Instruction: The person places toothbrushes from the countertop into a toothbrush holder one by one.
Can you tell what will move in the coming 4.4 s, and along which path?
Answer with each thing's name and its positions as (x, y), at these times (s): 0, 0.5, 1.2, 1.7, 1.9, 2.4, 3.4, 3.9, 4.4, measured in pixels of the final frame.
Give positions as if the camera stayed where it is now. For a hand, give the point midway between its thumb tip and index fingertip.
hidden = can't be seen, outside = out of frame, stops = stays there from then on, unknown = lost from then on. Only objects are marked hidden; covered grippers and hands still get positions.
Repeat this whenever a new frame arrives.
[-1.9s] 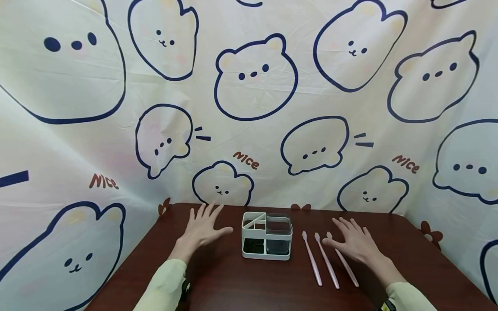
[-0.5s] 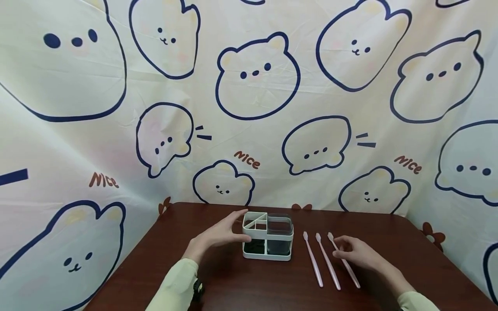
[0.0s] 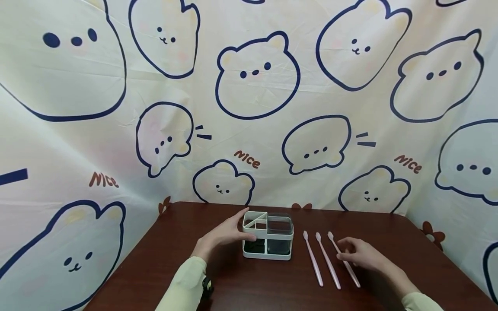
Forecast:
pink toothbrush: (345, 261) (345, 261) (345, 260) (344, 259) (345, 259) (344, 255) (338, 239) (329, 228) (320, 220)
right hand: (332, 250) (333, 252) (336, 259) (335, 260) (336, 260) (336, 255) (329, 238) (322, 228) (313, 221)

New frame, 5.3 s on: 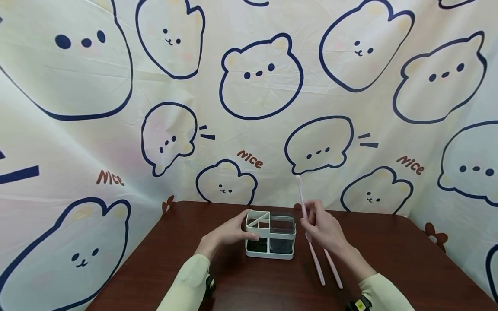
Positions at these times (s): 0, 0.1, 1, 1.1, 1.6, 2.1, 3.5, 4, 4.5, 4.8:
pink toothbrush: (303, 208) (301, 207) (284, 201) (282, 200) (273, 198) (266, 200) (261, 223) stops
right hand: (297, 213) (296, 212) (278, 206) (276, 206) (267, 204) (259, 204) (259, 224) (266, 225) (281, 223) (285, 225)

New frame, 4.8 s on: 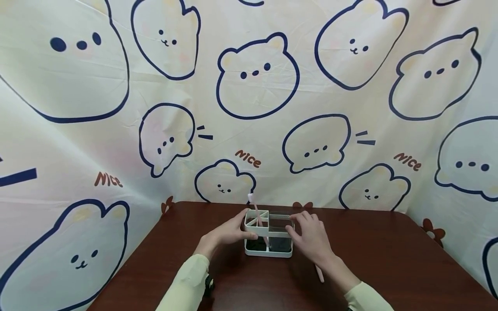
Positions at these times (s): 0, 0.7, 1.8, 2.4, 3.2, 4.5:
pink toothbrush: (320, 246) (320, 246) (320, 246) (320, 246) (326, 257) (327, 258)
right hand: (283, 223) (297, 234) (316, 250) (320, 259) stops

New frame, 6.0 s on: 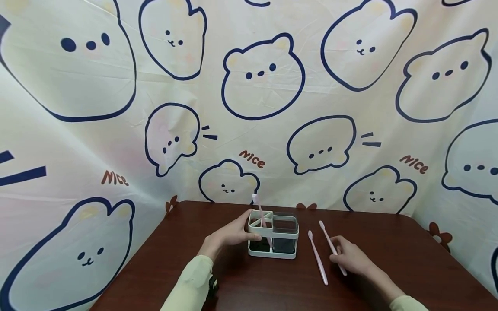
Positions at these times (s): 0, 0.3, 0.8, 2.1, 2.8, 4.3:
pink toothbrush: (333, 249) (331, 242) (324, 229) (306, 209) (294, 201) (273, 198)
right hand: (325, 250) (322, 242) (318, 230) (300, 216) (288, 208) (266, 203)

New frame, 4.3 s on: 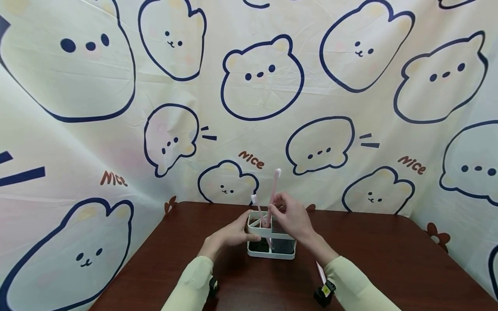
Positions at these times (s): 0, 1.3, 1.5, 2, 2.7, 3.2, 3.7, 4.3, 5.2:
pink toothbrush: (272, 199) (268, 221) (268, 221) stops
pink toothbrush: (321, 270) (321, 270) (321, 270) (321, 270) (321, 270) (321, 270) (321, 270) (321, 270) (317, 258)
right hand: (265, 204) (261, 225) (263, 226) (263, 226) (274, 224) (284, 225) (294, 228) (301, 238) (309, 255)

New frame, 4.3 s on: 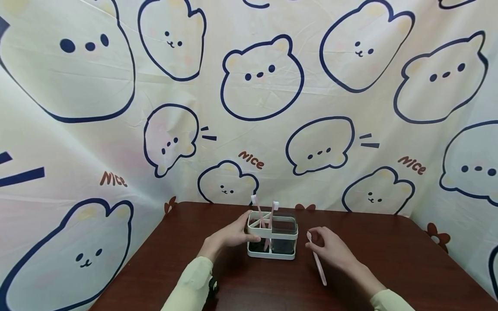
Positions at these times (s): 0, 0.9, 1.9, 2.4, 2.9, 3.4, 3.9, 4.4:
pink toothbrush: (317, 259) (317, 259) (317, 259) (319, 258) (318, 256) (317, 248) (312, 237) (309, 228)
right hand: (301, 238) (309, 255) (309, 258) (308, 258) (309, 257) (309, 249) (306, 239) (306, 230)

